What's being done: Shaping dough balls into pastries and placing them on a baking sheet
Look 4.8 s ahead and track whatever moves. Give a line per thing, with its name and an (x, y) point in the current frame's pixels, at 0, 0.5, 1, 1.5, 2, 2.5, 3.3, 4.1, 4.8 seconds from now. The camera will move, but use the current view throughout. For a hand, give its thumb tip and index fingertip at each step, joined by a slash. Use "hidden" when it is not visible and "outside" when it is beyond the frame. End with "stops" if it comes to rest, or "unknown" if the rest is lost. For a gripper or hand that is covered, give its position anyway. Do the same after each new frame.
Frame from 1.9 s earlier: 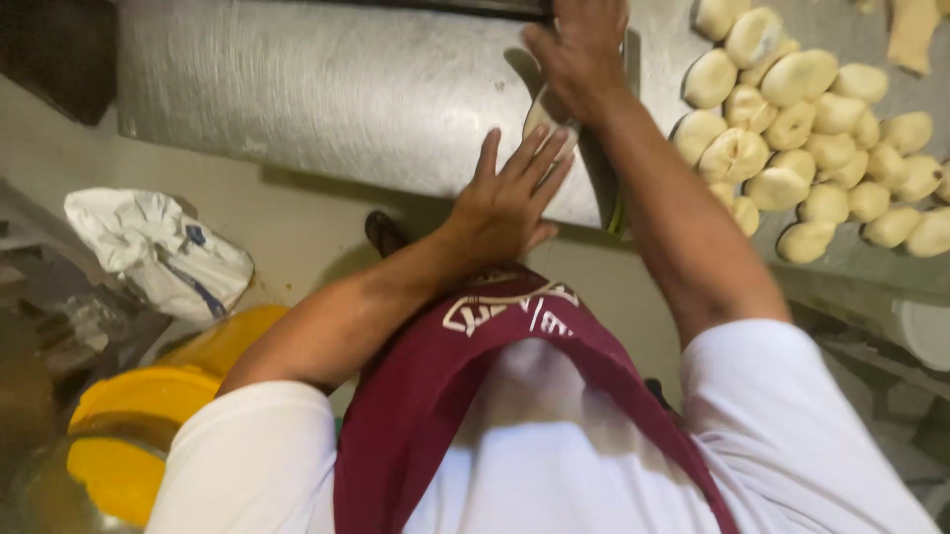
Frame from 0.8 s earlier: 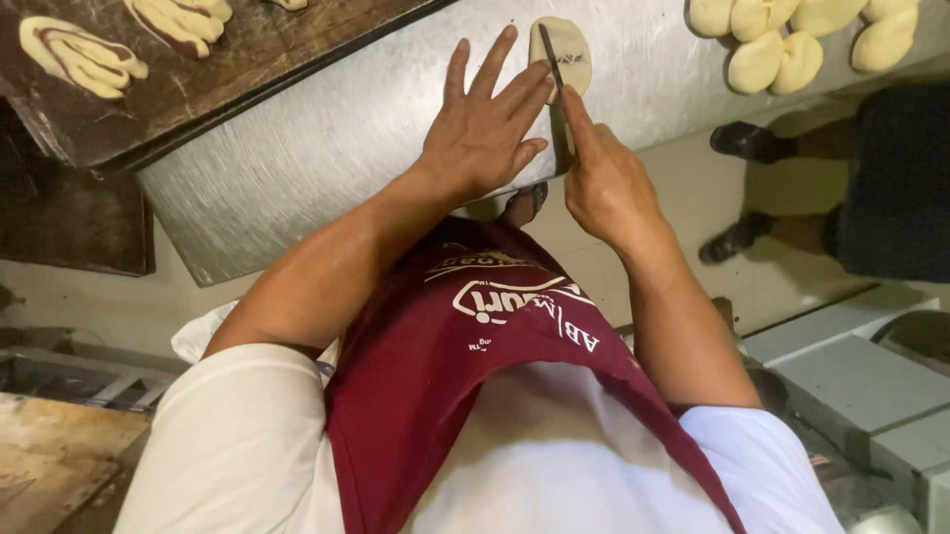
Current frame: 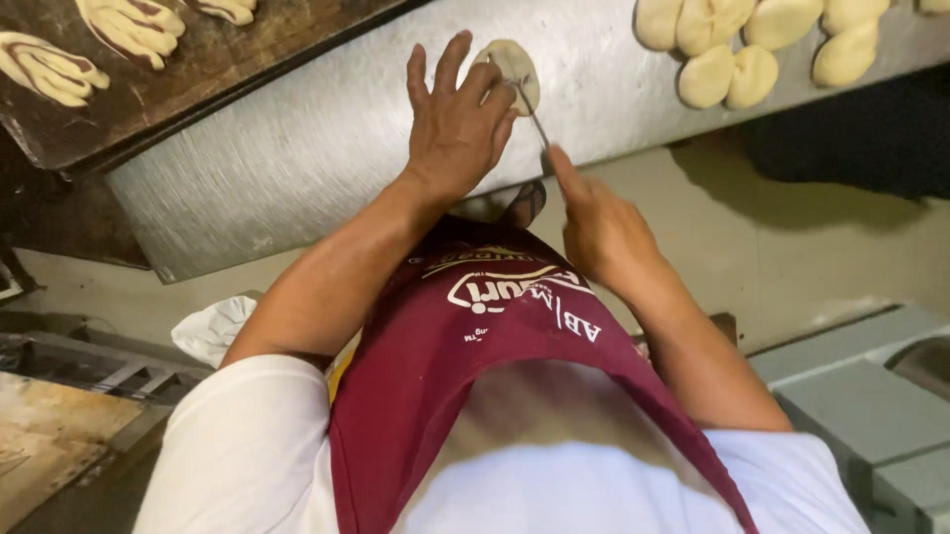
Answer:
green utility knife: (549, 148) (597, 50) (603, 31) stops
filled dough piece: (508, 77) (529, 67) (476, 45) (469, 72) (529, 80) (486, 89) outside outside hidden
filled dough piece: outside outside outside outside outside outside outside outside (494, 66)
left hand: (512, 114)/(507, 95) (513, 38)/(491, 31) (454, 93)/(457, 72) (490, 146)/(463, 113) (506, 81)/(501, 77) (461, 77)/(465, 48) outside (438, 115)/(398, 56) (555, 146)/(530, 83)
right hand: (586, 216)/(554, 143) (618, 100)/(614, 34) (536, 84)/(535, 74) (527, 61)/(524, 64) (557, 90)/(553, 80) (509, 111)/(507, 83) outside outside outside

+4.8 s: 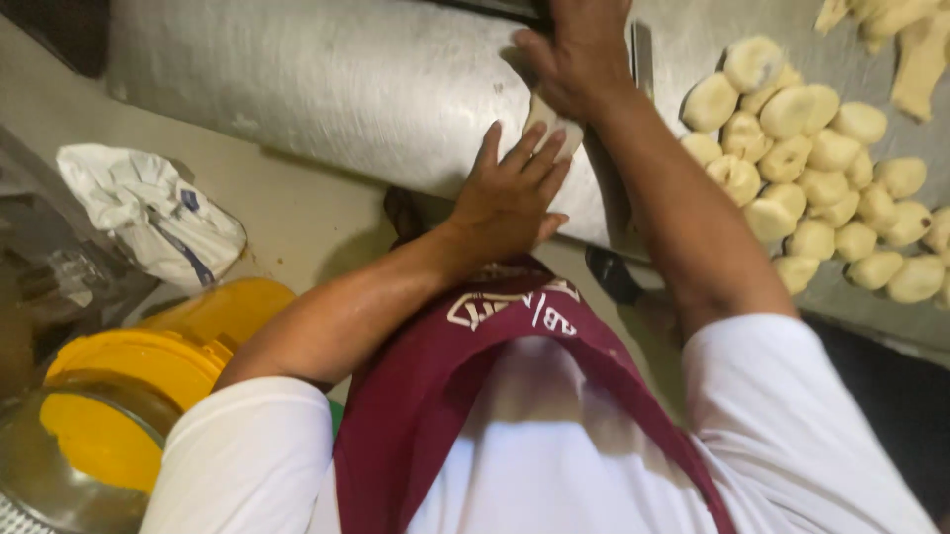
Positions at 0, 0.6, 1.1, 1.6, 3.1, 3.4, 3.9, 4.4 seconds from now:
green utility knife: (641, 82) (636, 125) (540, 154) (564, 171) (666, 92) stops
filled dough piece: (552, 122) (564, 119) (563, 114) (563, 115) (551, 104) (558, 99) (569, 124) (547, 145)
left hand: (562, 215)/(574, 154) (546, 185)/(569, 97) (517, 177)/(545, 129) (538, 171)/(548, 131) (527, 159)/(516, 152) (537, 183)/(516, 159) (569, 121)/(569, 86) (558, 134)/(568, 97)
right hand: (546, 11)/outside (623, 158)/(633, 154) (535, 204)/(561, 137) (557, 226)/(585, 162) (542, 158)/(538, 164) (598, 67)/(608, 59) (600, 151)/(607, 140) (573, 166)/(577, 150)

